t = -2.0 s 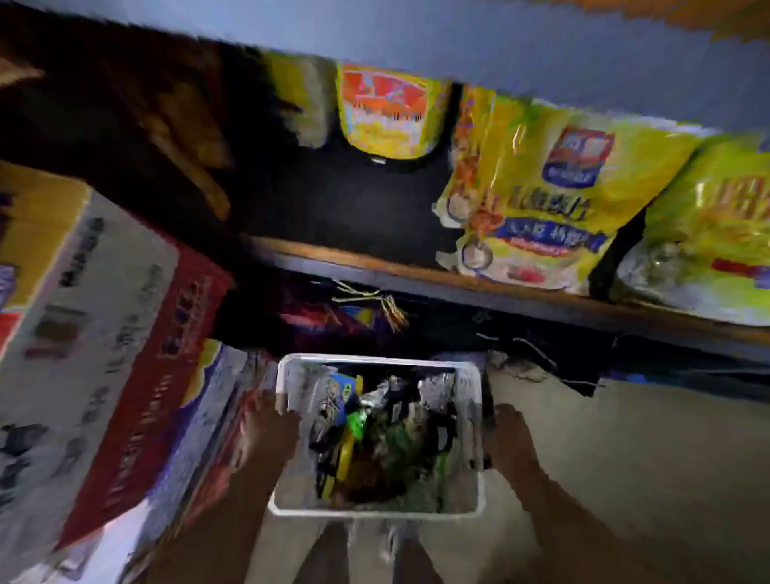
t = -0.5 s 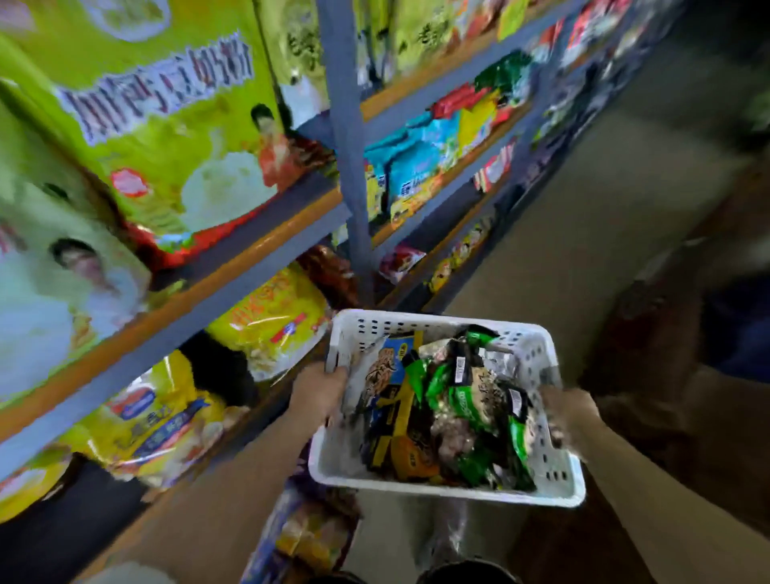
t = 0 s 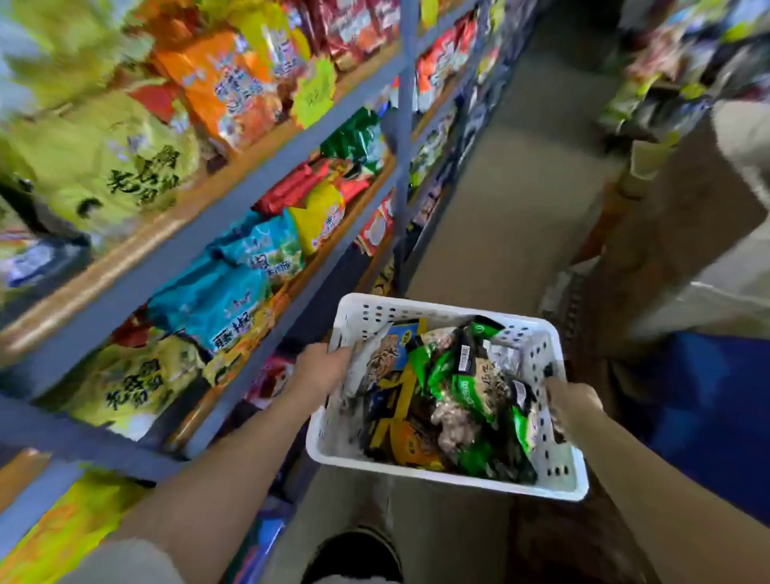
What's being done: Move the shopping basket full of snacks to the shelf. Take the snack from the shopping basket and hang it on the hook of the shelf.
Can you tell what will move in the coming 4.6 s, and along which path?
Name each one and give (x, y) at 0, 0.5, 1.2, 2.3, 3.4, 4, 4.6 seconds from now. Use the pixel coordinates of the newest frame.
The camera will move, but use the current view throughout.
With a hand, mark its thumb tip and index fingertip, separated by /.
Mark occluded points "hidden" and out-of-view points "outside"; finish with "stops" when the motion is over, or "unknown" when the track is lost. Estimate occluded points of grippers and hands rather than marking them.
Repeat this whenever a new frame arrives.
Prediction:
white plastic shopping basket: (445, 395) (485, 225) (534, 111) (676, 38) outside (751, 194) (759, 188)
green and black peanut bag: (520, 421) (520, 421) (520, 421) (520, 421) (520, 421) (520, 421) (758, 194)
left hand: (348, 349)/(347, 369) (431, 184)/(428, 191) (492, 98)/(488, 102) (653, 27)/(649, 28) outside/(769, 120) (742, 182)/(739, 183) (755, 179)/(758, 184)
right hand: (544, 379)/(547, 392) (557, 234)/(556, 250) (581, 114)/(580, 119) (710, 51)/(709, 49) outside (766, 212)/(765, 216) (761, 195)/(761, 196)

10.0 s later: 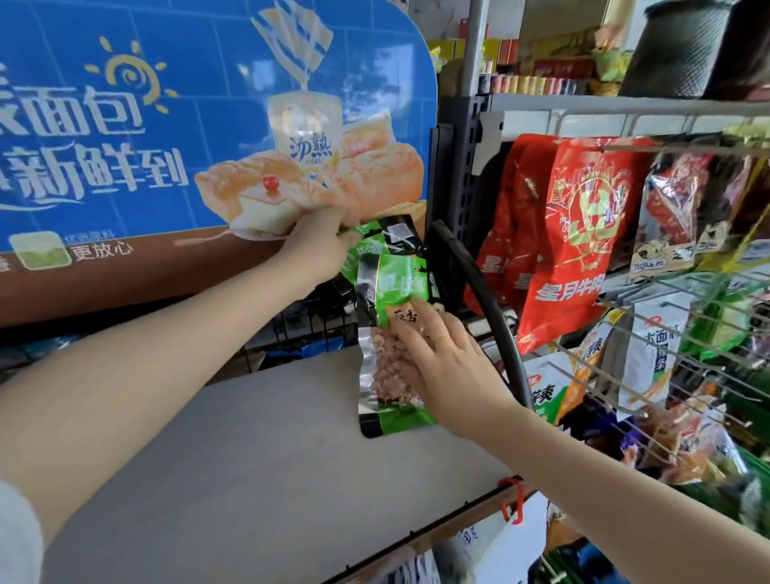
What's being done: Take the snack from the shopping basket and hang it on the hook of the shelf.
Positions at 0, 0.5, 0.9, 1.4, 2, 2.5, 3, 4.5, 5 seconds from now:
green and black peanut bag: (383, 247) (365, 301) (367, 267) stops
green and black peanut bag: (403, 347) (405, 354) (401, 286) stops
green and black peanut bag: hidden hidden hidden outside outside outside outside hidden (394, 390)
left hand: (353, 224)/(351, 216) (410, 238)/(411, 233) (768, 524)/(735, 498) outside outside outside outside outside outside
right hand: (409, 376)/(399, 320) (395, 392)/(403, 326) (755, 543)/(722, 525) outside outside outside outside unknown

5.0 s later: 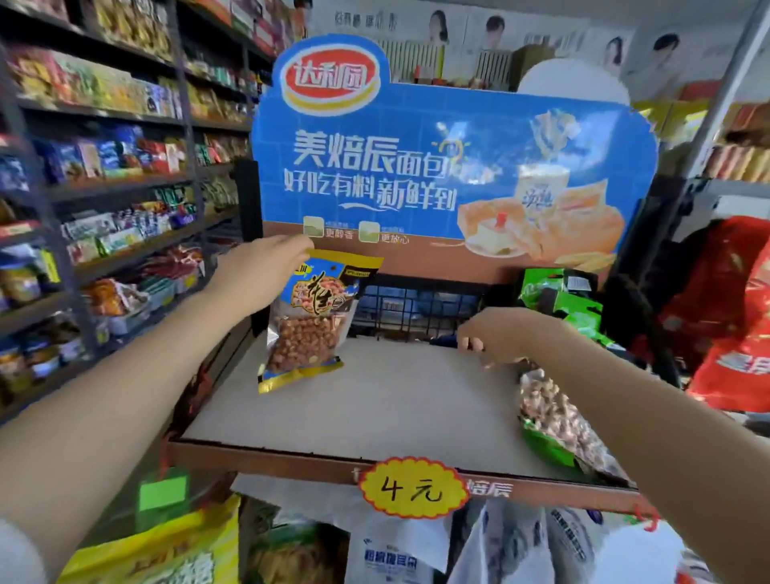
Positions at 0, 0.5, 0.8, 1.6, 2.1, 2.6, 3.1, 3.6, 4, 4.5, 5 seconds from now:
green and black peanut bag: hidden hidden hidden outside outside outside outside outside outside outside (553, 375)
blue and yellow peanut bag: (310, 319) (308, 300) (307, 288) hidden hidden hidden hidden hidden hidden (308, 291) (308, 291)
orange peanut bag: outside outside outside outside outside outside outside outside outside outside (402, 366)
orange peanut bag: hidden hidden hidden hidden hidden hidden hidden hidden hidden outside (321, 350)
left hand: (305, 251)/(304, 244) (255, 252)/(261, 238) (279, 316)/(276, 318) outside outside outside outside outside outside outside/(614, 562) (402, 274)/(399, 256)
right hand: (483, 360)/(463, 347) (328, 236)/(328, 232) (339, 260)/(347, 227) outside outside outside outside outside outside outside (579, 339)/(616, 351)

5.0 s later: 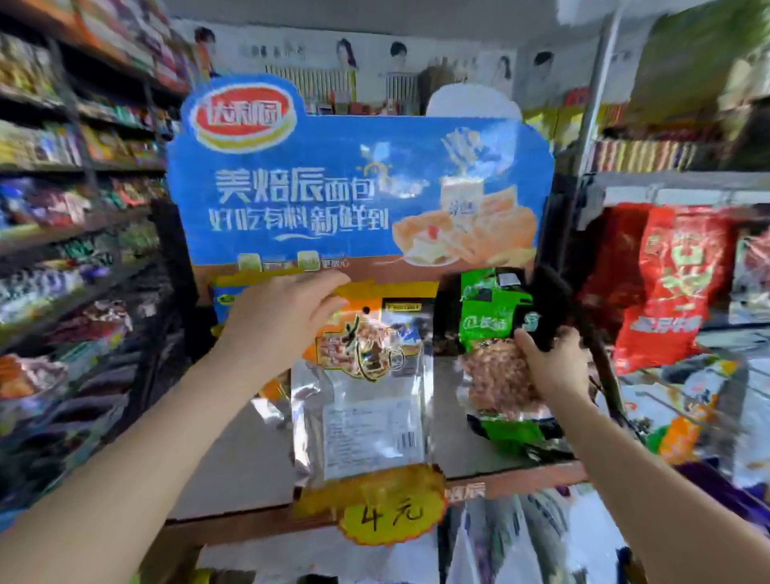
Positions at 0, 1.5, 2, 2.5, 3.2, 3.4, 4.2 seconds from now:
green and black peanut bag: (505, 367) (485, 406) (485, 406) (485, 406) (485, 406) (485, 406) hidden
orange peanut bag: (365, 391) (285, 346) (337, 376) (359, 391) (360, 341) (361, 333) hidden
orange peanut bag: (279, 391) (337, 342) (394, 309) (388, 304) (356, 276) (356, 276) hidden
left hand: (350, 300)/(344, 282) (294, 327)/(281, 297) (369, 369)/(357, 341) (361, 394)/(342, 376) (353, 343)/(322, 316) (434, 368)/(433, 365) outside
right hand: (521, 330)/(553, 334) (330, 284)/(333, 301) (368, 268)/(380, 272) (384, 273)/(374, 268) (396, 273)/(399, 268) (471, 331)/(468, 329) outside

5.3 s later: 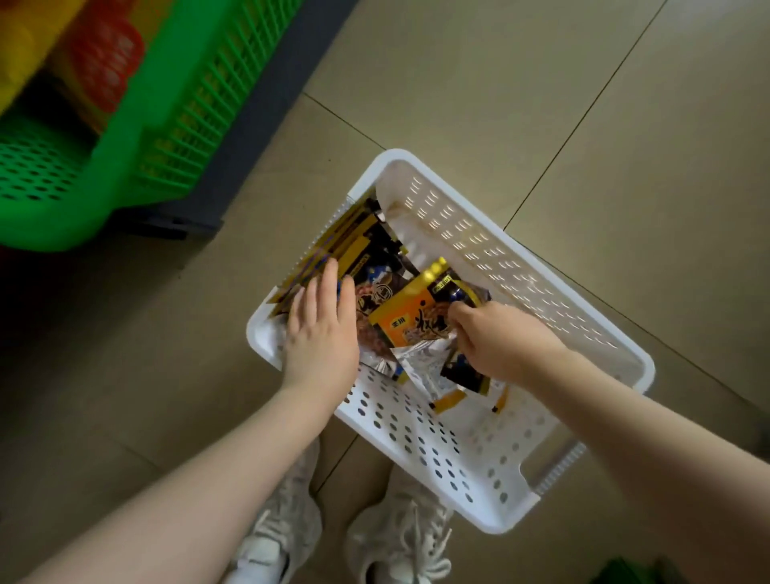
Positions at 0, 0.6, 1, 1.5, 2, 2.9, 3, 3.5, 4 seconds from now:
blue and yellow peanut bag: (371, 295) (377, 318) (398, 313) (381, 336) hidden hidden hidden hidden hidden
pair of orange peanut bags: (431, 331) (462, 334) (496, 341) (531, 384) hidden hidden hidden hidden hidden
left hand: (342, 326)/(343, 271) (334, 311)/(341, 307) (356, 319)/(377, 307) (276, 340)/(314, 321) unknown
right hand: (464, 323)/(455, 320) (379, 306)/(405, 321) (520, 361)/(487, 294) (596, 427)/(564, 418) unknown

